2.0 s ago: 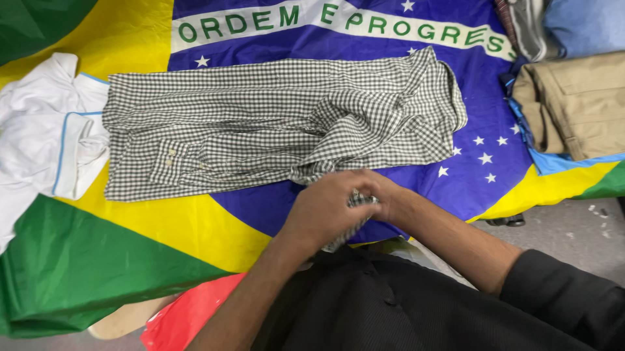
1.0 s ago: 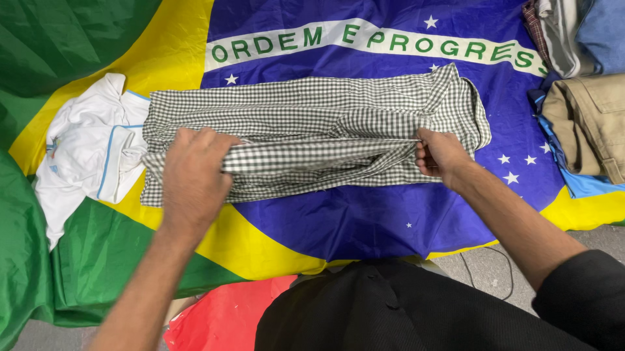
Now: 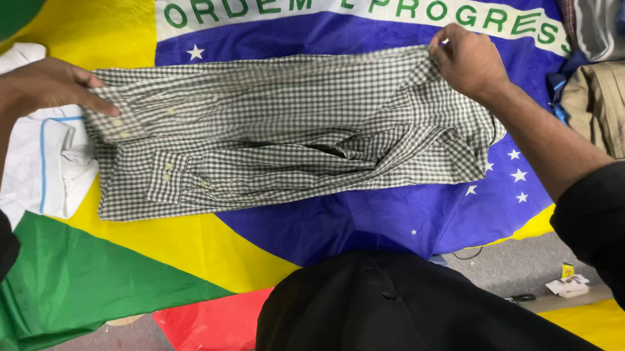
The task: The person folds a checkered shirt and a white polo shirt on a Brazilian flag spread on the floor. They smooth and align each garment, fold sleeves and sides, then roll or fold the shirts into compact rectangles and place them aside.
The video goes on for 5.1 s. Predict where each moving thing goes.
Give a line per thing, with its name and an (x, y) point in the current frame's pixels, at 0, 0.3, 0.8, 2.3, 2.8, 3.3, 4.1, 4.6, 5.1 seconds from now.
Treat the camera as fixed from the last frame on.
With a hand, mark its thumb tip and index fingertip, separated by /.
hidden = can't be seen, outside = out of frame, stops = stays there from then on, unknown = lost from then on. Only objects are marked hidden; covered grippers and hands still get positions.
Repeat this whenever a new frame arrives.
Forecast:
checkered shirt: (298, 135) (286, 127) (292, 125) (299, 120) (308, 120) (309, 124) (297, 109) (294, 111) (337, 109)
left hand: (113, 116)/(93, 89) (130, 112)/(122, 119) (111, 88)/(88, 81) (244, 148)/(241, 131) (274, 172)/(276, 163) (284, 140)/(287, 119) (157, 127)/(126, 133) (139, 171)/(111, 201) (169, 193)/(159, 200)
right hand: (431, 53)/(436, 49) (414, 69)/(424, 53) (421, 73)/(438, 76) (376, 160)/(377, 129) (393, 180)/(376, 132) (384, 148)/(364, 136) (431, 104)/(449, 86) (486, 124)/(501, 130) (521, 91)/(535, 87)

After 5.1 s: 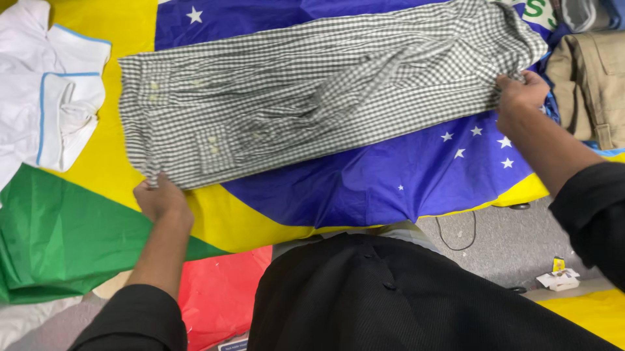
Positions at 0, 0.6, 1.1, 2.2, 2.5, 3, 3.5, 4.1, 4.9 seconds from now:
checkered shirt: (327, 93) (319, 93) (327, 101) (340, 94) (340, 94) (341, 101) (345, 95) (331, 97) (318, 93)
left hand: (161, 173)/(150, 181) (155, 120)/(148, 131) (146, 121)/(140, 123) (204, 120)/(211, 113) (175, 153)/(181, 144) (132, 92)/(153, 72) (138, 112)/(145, 95) (337, 57)/(321, 52) (316, 46)/(304, 31)
right hand: (499, 80)/(512, 76) (405, 88)/(412, 41) (417, 55)/(428, 51) (454, 42)/(437, 74) (462, 67)/(450, 70) (427, 67)/(419, 80) (444, 82)/(427, 76) (466, 87)/(464, 94) (477, 110)/(476, 108)

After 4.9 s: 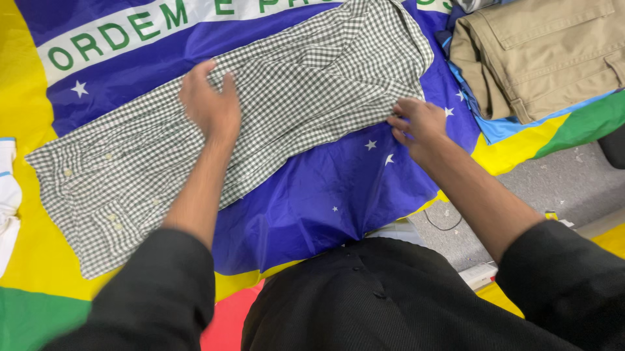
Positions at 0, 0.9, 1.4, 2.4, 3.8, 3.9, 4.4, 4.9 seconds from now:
checkered shirt: (244, 125) (253, 127) (253, 128) (250, 139) (286, 112) (292, 109) (290, 109) (255, 118)
left hand: (229, 80)/(212, 68) (152, 205)/(115, 216) (149, 212)/(118, 215) (171, 211)/(138, 187) (278, 69)/(254, 71) (290, 64)/(268, 63) (278, 104)/(257, 83) (159, 260)/(153, 263)
right hand: (402, 103)/(403, 100) (424, 82)/(434, 60) (285, 149)/(264, 108) (316, 129)/(310, 110) (367, 99)/(368, 108) (379, 91)/(376, 103) (398, 96)/(394, 90) (375, 141)/(366, 100)

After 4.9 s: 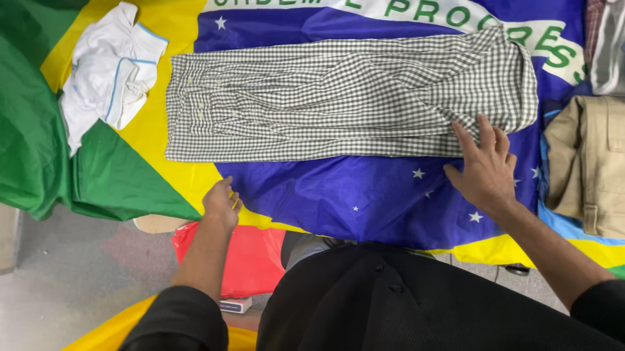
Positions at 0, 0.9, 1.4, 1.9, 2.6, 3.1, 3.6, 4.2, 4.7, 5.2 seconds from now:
checkered shirt: (347, 100) (303, 103) (308, 122) (324, 120) (342, 115) (356, 104) (341, 113) (341, 118) stops
left hand: (230, 179)/(226, 180) (168, 164)/(145, 164) (222, 140)/(217, 116) (208, 119)/(203, 102) (381, 94)/(380, 61) (349, 52)/(343, 54) (331, 80)/(309, 72) (377, 141)/(373, 100) (386, 119)/(370, 90) (384, 108)/(362, 67)
right hand: (448, 168)/(458, 125) (430, 112)/(425, 103) (362, 89)/(380, 80) (374, 74)/(381, 73) (462, 131)/(465, 110) (465, 103)/(474, 115) (452, 123)/(464, 115) (430, 134)/(438, 107) (411, 153)/(426, 118) (412, 152)/(437, 114)

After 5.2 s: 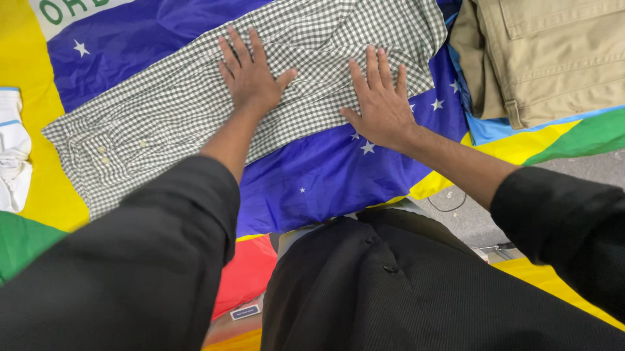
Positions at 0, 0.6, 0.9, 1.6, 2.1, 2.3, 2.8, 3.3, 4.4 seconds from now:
checkered shirt: (254, 93) (254, 93) (267, 87) (285, 86) (305, 71) (310, 72) (316, 72) (313, 79) (329, 74)
left hand: (295, 69)/(251, 26) (216, 107)/(167, 94) (116, 155)/(68, 177) (141, 135)/(128, 126) (233, 121)/(212, 95) (245, 138)/(242, 116) (217, 157)/(221, 139) (204, 139)/(202, 134) (207, 113)/(211, 100)
right hand: (342, 110)/(353, 59) (344, 99)/(351, 49) (315, 84)/(312, 43) (255, 130)/(246, 91) (217, 96)/(233, 105) (225, 98)/(237, 106) (238, 104)/(239, 110) (246, 141)/(246, 138) (246, 120)/(275, 112)

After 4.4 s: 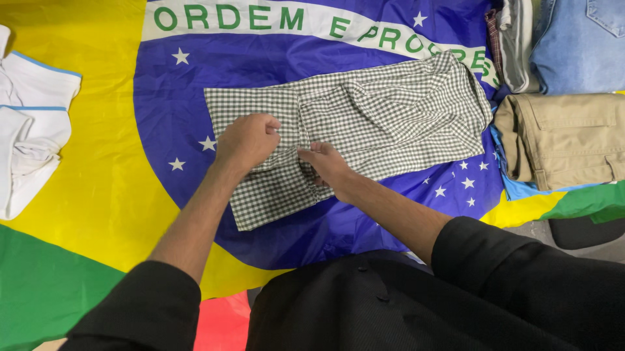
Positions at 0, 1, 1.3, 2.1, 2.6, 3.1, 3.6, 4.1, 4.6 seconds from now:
checkered shirt: (350, 132) (347, 132) (345, 134) (345, 133) (346, 134) (342, 130) (344, 126) (367, 124) (361, 112)
left hand: (274, 136)/(275, 125) (254, 90)/(248, 90) (240, 89)/(234, 94) (284, 138)/(270, 110) (242, 143)/(216, 134) (241, 147)/(225, 150) (240, 149)/(211, 153) (304, 135)/(278, 108) (278, 120)/(234, 105)
right hand: (300, 151)/(314, 150) (287, 153)/(305, 141) (295, 165)/(303, 172) (294, 200)/(283, 158) (297, 196)/(285, 153) (293, 197)/(279, 152) (291, 197)/(276, 152) (296, 92)/(281, 101) (335, 94)/(329, 96)

